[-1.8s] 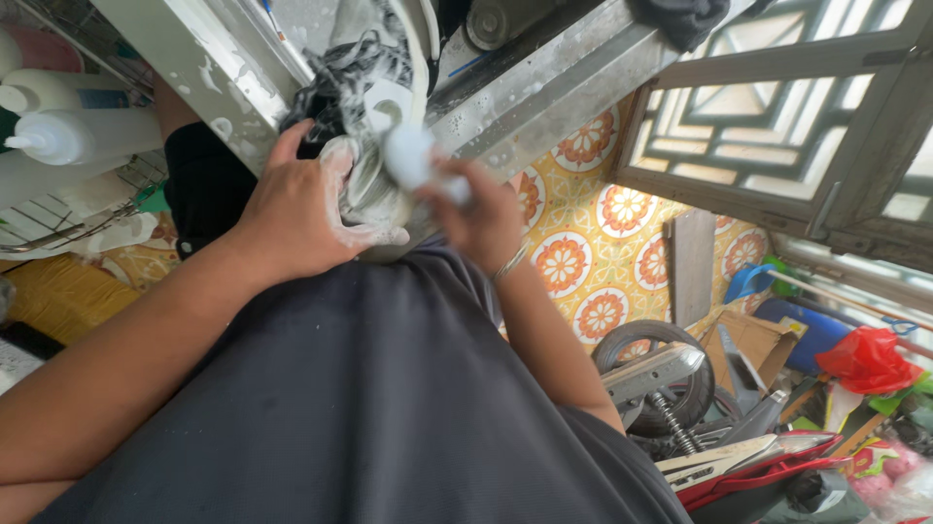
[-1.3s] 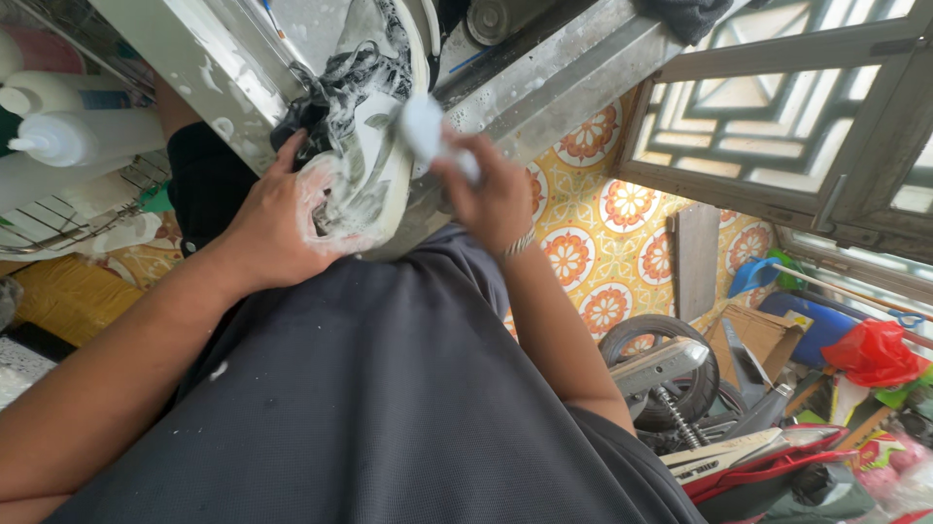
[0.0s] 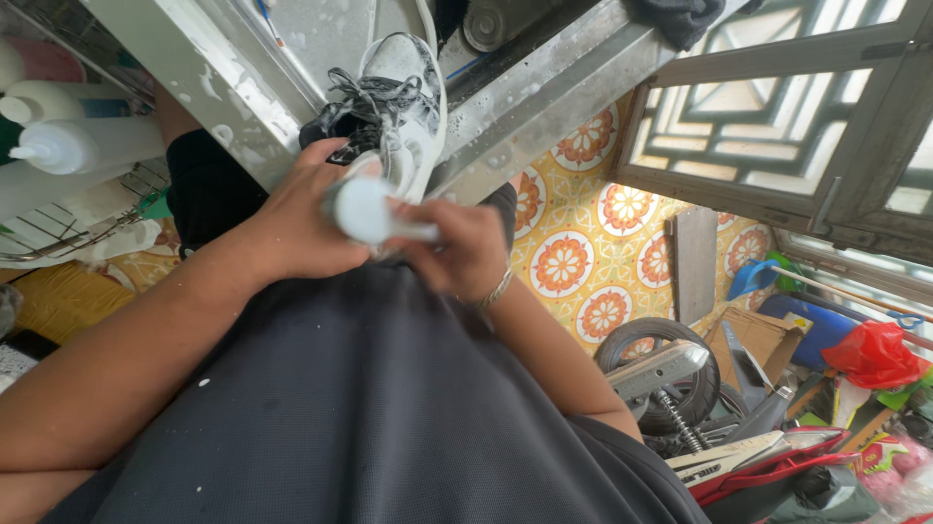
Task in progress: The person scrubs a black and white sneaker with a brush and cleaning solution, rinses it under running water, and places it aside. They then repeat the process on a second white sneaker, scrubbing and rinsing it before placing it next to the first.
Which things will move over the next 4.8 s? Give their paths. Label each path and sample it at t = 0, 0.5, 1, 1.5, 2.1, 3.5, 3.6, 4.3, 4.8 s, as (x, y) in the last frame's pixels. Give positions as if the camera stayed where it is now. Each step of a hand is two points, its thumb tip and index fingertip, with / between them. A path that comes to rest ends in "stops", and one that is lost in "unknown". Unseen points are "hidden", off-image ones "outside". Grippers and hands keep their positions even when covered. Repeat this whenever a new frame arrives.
black and white sneaker: (388, 124) (387, 130) (384, 131) (388, 147) (351, 127) (339, 157) (338, 155) (319, 113) (312, 53)
white scrub brush: (376, 214) (391, 202) (423, 161) (521, 111) (413, 143) (419, 121) (376, 146) (414, 106) (433, 26)
left hand: (384, 242)/(393, 217) (386, 251)/(395, 199) (374, 249)/(388, 195) (263, 231)/(304, 205) (313, 240)/(339, 196) (353, 115)/(337, 111) (356, 98)/(335, 102) (328, 74)/(319, 86) (231, 38)/(313, 27)
right hand: (402, 242)/(410, 217) (412, 226)/(418, 199) (430, 193)/(442, 168) (482, 142)/(483, 145) (337, 202)/(377, 152) (433, 147)/(444, 116) (416, 173)/(418, 144) (395, 179)/(417, 121) (375, 106)/(397, 43)

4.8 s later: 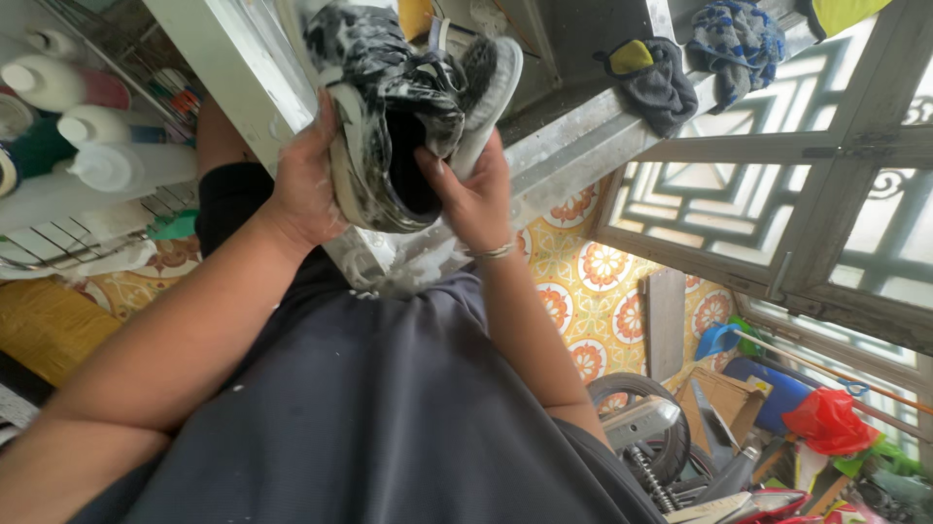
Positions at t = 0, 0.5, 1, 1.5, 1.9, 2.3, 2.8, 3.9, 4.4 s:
black and white sneaker: (382, 109) (363, 90) (374, 84) (468, 132) (432, 247) (409, 249) (416, 264) (421, 268) (410, 271)
white scrub brush: (484, 99) (479, 110) (475, 119) (460, 180) (446, 242) (370, 256) (387, 273) (411, 272) (389, 275)
left hand: (322, 92)/(387, 89) (304, 56)/(356, 67) (308, 37)/(376, 42) (443, 94)/(477, 125) (461, 193)/(461, 218) (376, 294)/(395, 204) (367, 294)/(384, 227) (367, 295)/(395, 228) (373, 302)/(397, 237)
right hand: (426, 156)/(451, 108) (435, 161)/(440, 148) (497, 164)/(496, 123) (481, 184)/(495, 155) (481, 268)/(471, 241) (415, 269)/(382, 247) (433, 287)/(404, 264) (446, 283)/(436, 269) (438, 286)/(418, 273)

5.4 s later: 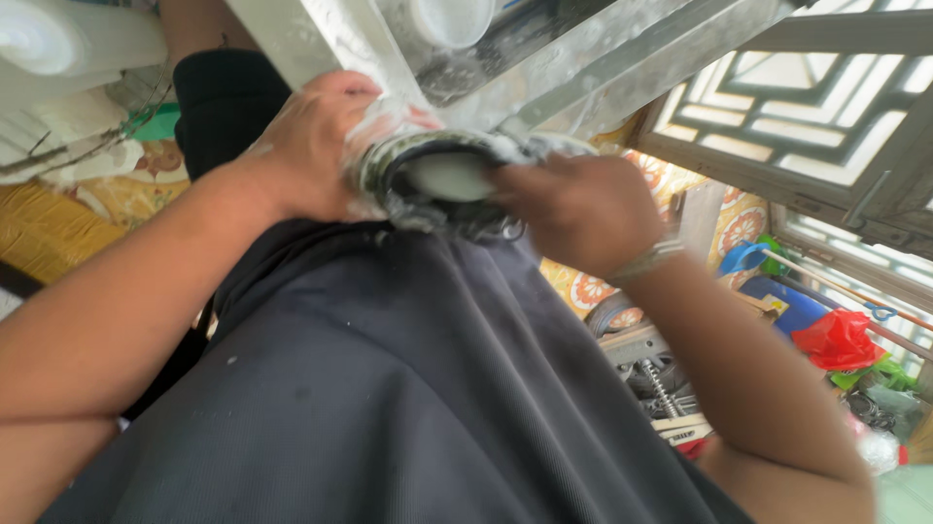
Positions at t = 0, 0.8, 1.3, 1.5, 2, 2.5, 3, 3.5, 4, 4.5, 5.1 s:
black and white sneaker: (459, 178) (452, 177) (452, 174) (443, 175) (462, 182) (453, 149) (454, 133) outside outside outside outside
white scrub brush: (453, 178) (433, 175) (440, 181) (423, 179) (468, 193) (616, 145) (530, 41) outside outside hidden hidden
left hand: (395, 209)/(415, 131) (396, 210)/(423, 134) (396, 205)/(420, 128) (401, 203)/(414, 126) (396, 202)/(413, 128) (402, 189)/(374, 94) (416, 186)/(403, 87) outside outside outside outside
right hand: (498, 206)/(477, 181) (495, 192)/(478, 177) (484, 198)/(468, 182) (480, 200)/(466, 187) (514, 205)/(502, 195) (590, 198)/(615, 172) (501, 120)/(544, 87) outside outside outside/(498, 13) outside

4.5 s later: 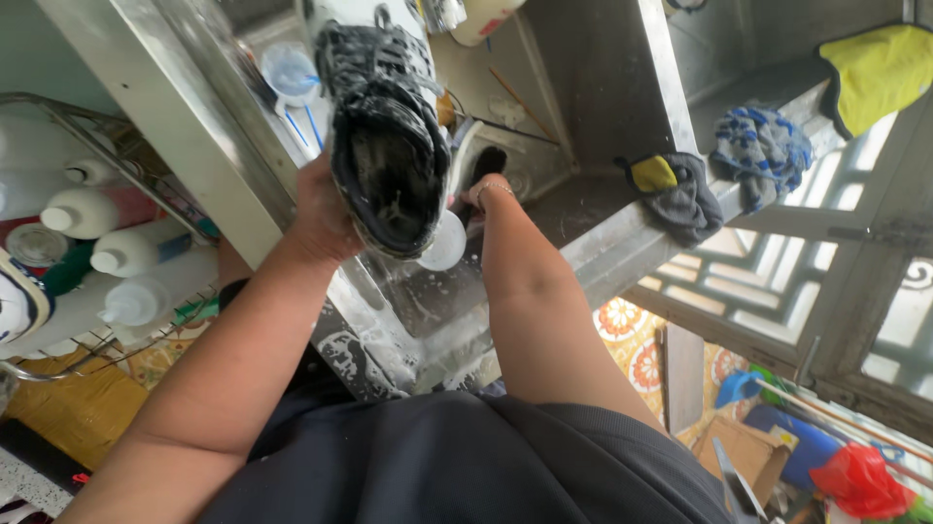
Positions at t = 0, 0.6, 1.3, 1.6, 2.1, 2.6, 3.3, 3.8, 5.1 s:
black and white sneaker: (382, 124) (392, 154) (403, 185) (456, 216) (475, 246) (484, 249) (496, 269) (510, 271) (507, 280)
black bristle brush: (485, 169) (478, 232) (504, 279) (490, 293) (492, 289) hidden hidden hidden (538, 329)
left hand: (338, 136)/(394, 128) (316, 135)/(427, 135) (323, 142)/(424, 131) (412, 196)/(484, 204) (440, 202)/(500, 224) (449, 220)/(494, 222) (477, 240)/(506, 232) (482, 241)/(523, 233) (502, 259)/(515, 240)
right hand: (463, 193)/(472, 208) (502, 241)/(491, 221) (523, 316)/(522, 284) (491, 308)/(494, 288) (482, 297)/(484, 295) (500, 292)/(500, 290) (514, 308)/(519, 311) (528, 309)/(528, 306) (531, 333)/(532, 334)

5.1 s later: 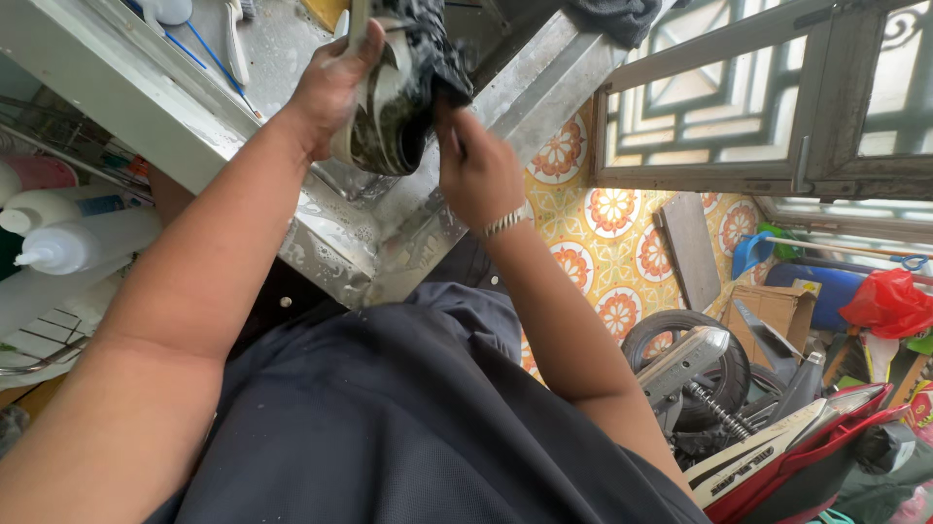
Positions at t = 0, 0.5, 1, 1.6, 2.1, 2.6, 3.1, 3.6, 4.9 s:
black and white sneaker: (402, 80) (412, 95) (412, 102) (415, 108) (415, 110) (408, 88) (407, 62) (371, 29) (399, 72)
black bristle brush: (449, 124) (443, 156) (444, 149) (423, 183) (451, 149) (429, 157) (438, 128) (394, 94) (426, 153)
left hand: (372, 29)/(405, 44) (391, 50)/(410, 65) (391, 60)/(413, 74) (400, 73)/(410, 72) (399, 78)/(410, 77) (393, 48)/(404, 54) (389, 27)/(411, 36) outside (387, 26)/(398, 34)
right hand: (443, 130)/(446, 132) (466, 171)/(460, 158) (461, 184)/(458, 182) (445, 196)/(440, 202) (460, 150)/(448, 143) (432, 166)/(420, 154) (442, 114)/(430, 110) (414, 100)/(406, 97) (456, 175)/(440, 156)

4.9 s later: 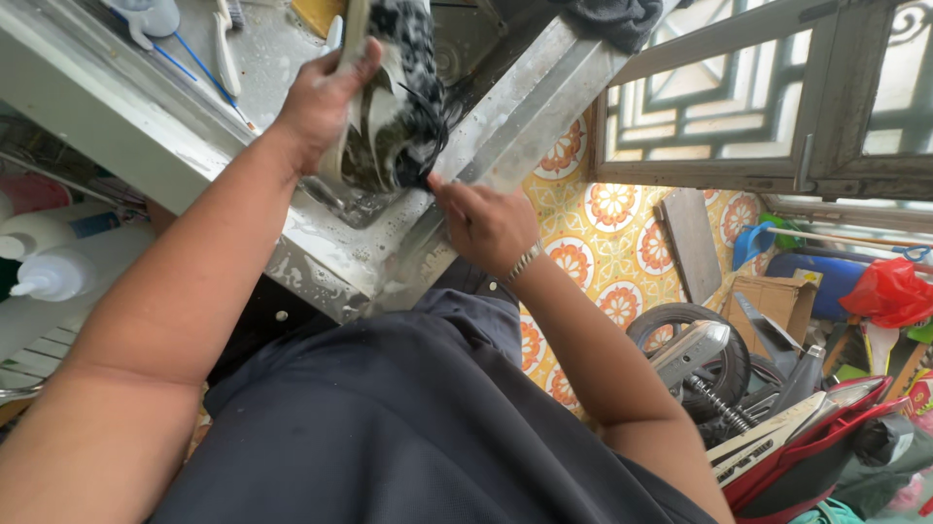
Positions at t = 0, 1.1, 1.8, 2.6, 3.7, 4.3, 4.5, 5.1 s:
black and white sneaker: (388, 95) (405, 130) (408, 135) (408, 135) (397, 133) stops
black bristle brush: (418, 175) (467, 166) (463, 172) (423, 203) (438, 164) (459, 160) (426, 186) (444, 185)
left hand: (373, 51)/(385, 56) (394, 93)/(404, 104) (398, 101)/(403, 114) (394, 98)/(399, 107) (392, 88)/(406, 100) (396, 95)/(399, 110) (392, 92)/(399, 107) (401, 102)/(397, 109)
right hand: (449, 196)/(433, 178) (489, 189)/(483, 171) (497, 187)/(490, 181) (461, 244)/(440, 216) (462, 188)/(449, 168) (484, 179)/(479, 170) (471, 204)/(463, 189) (489, 210)/(483, 208)

